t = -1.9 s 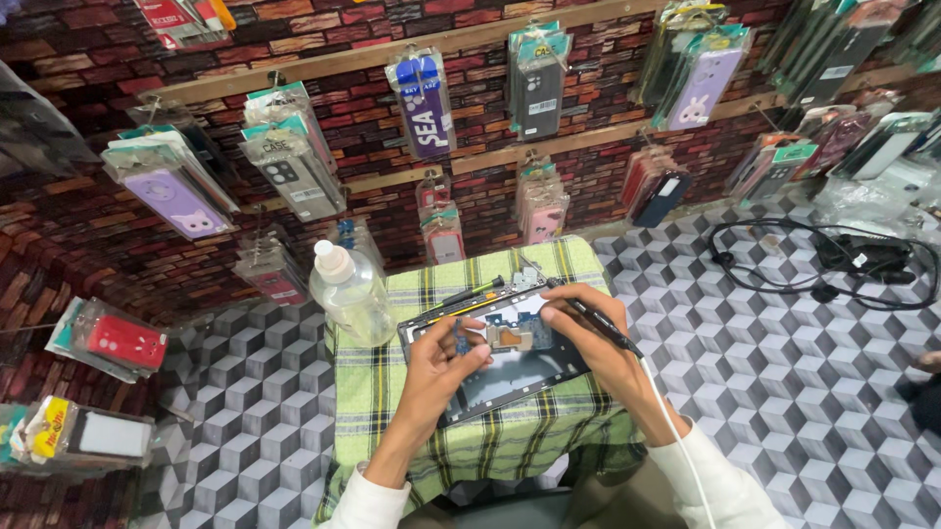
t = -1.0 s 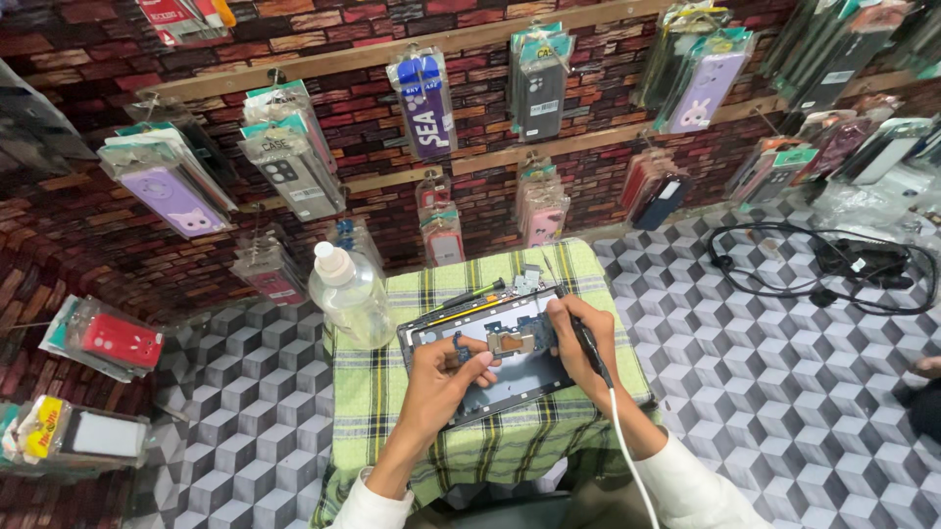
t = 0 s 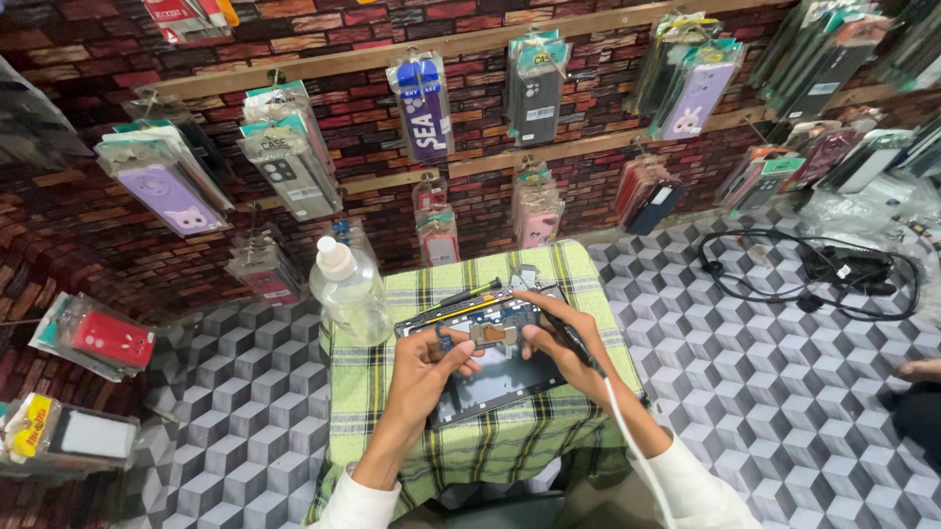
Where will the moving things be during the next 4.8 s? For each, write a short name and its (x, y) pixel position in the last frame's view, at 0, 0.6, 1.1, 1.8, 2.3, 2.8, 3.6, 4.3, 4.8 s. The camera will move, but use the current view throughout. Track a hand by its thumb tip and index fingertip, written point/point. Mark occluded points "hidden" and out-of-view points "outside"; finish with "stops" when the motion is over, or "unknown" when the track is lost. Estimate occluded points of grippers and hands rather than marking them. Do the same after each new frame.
black soldering iron with white cord: (566, 335) (562, 330) (571, 330) (558, 381) (591, 375) (587, 376) (587, 361) (587, 375) (589, 378)
opened tablet chassis: (491, 356) (491, 356) (492, 353) (497, 347) (496, 340) (495, 337) (492, 337) (495, 347) (493, 347)
left hand: (471, 345)/(473, 340) (483, 353)/(488, 353) (478, 350)/(482, 348) (459, 341)/(462, 338) (461, 342)/(464, 332) (465, 344)/(468, 336) (463, 345)/(467, 340) (460, 339)/(461, 331) (462, 343)/(455, 307)
right hand: (525, 329)/(514, 293) (509, 327)/(513, 318) (534, 313)/(519, 301) (530, 396)/(518, 363) (553, 375)/(554, 363) (558, 369)/(555, 337) (560, 346)/(568, 326) (560, 355)/(566, 342) (558, 360)/(565, 349)

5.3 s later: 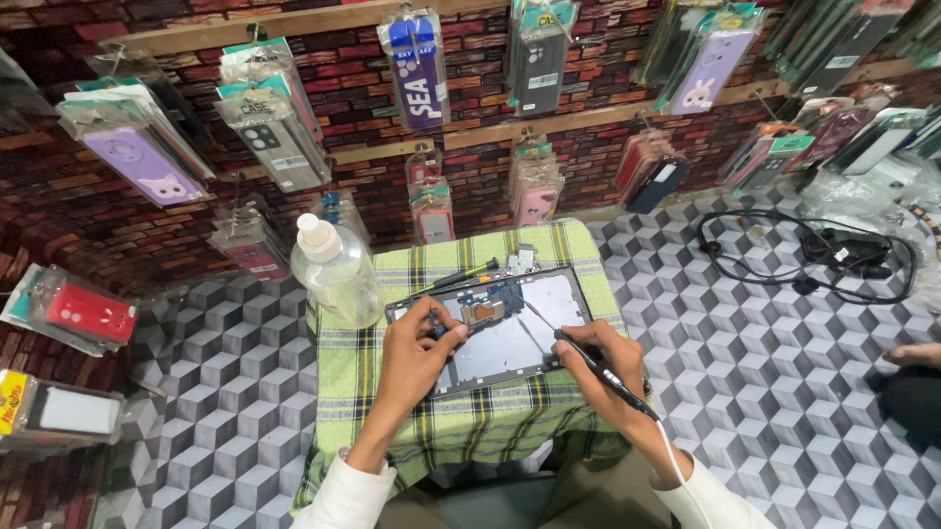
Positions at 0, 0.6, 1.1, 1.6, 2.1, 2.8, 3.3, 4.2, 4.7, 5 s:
black soldering iron with white cord: (591, 364) (589, 371) (585, 374) (583, 374) (579, 377) stops
left hand: (464, 329)/(451, 327) (466, 331)/(464, 316) (464, 325)/(460, 311) (463, 331)/(467, 291) stops
right hand: (561, 346)/(566, 336) (555, 352)/(561, 340) (553, 354)/(559, 343) (553, 355)/(557, 344) (548, 357)/(553, 345) stops

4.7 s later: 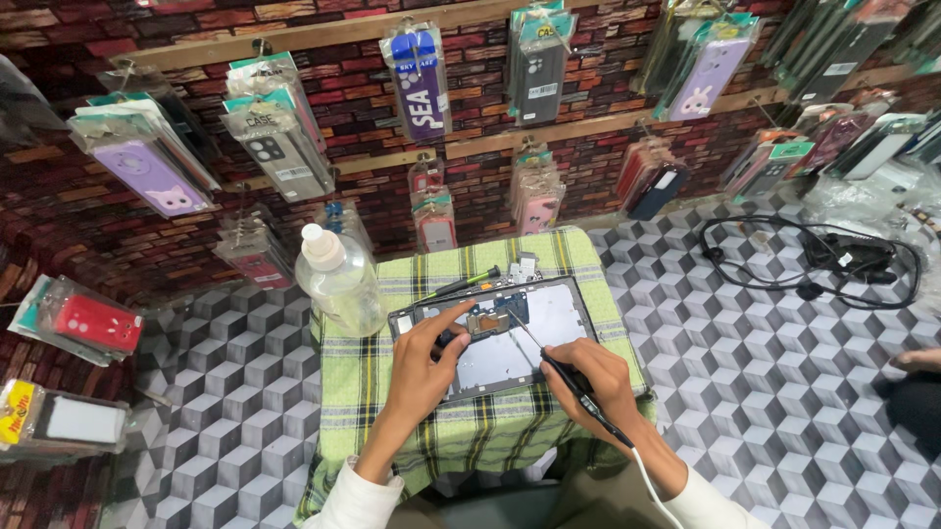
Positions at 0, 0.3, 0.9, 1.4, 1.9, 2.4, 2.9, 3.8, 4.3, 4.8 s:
black soldering iron with white cord: (575, 384) (574, 382) (574, 383) (575, 383) (575, 384) (575, 384) (576, 385) (576, 382) (587, 377) (613, 359)
right hand: (547, 364)/(553, 356) (546, 363)/(553, 354) (546, 363)/(552, 354) (547, 364)/(553, 354) (548, 365)/(552, 355) (547, 366)/(552, 353) (548, 365)/(553, 356) (547, 363)/(553, 354) (564, 356)/(570, 346) (580, 337)/(592, 322)

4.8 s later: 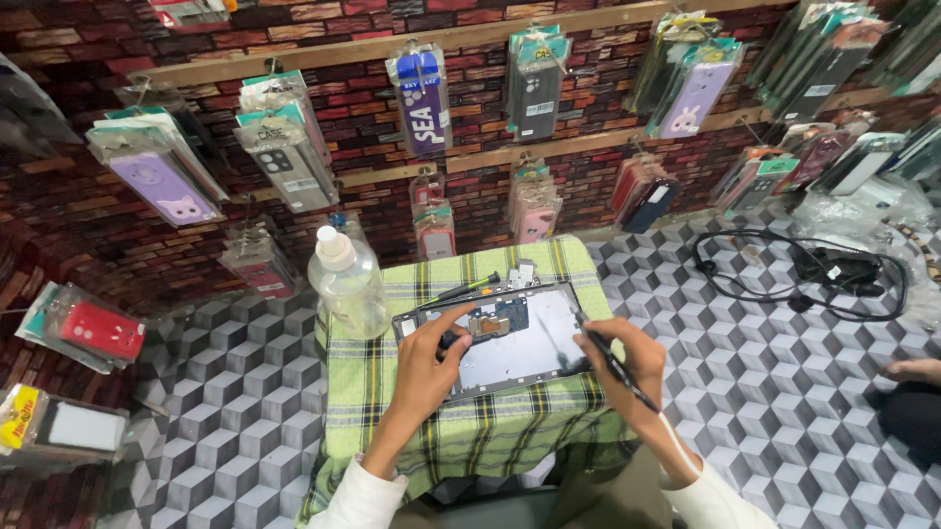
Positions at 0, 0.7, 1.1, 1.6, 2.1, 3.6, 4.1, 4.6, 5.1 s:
black soldering iron with white cord: (610, 360) (599, 273) (582, 271) (576, 285) (617, 294) (572, 379) (567, 381) (571, 377) (578, 373)
right hand: (578, 339)/(590, 324) (585, 272)/(582, 250) (597, 268)/(572, 246) (591, 288)/(564, 266) (592, 280)/(606, 267) (549, 364)/(551, 348) (542, 365)/(547, 353) (544, 365)/(551, 347) (551, 360)/(555, 344)

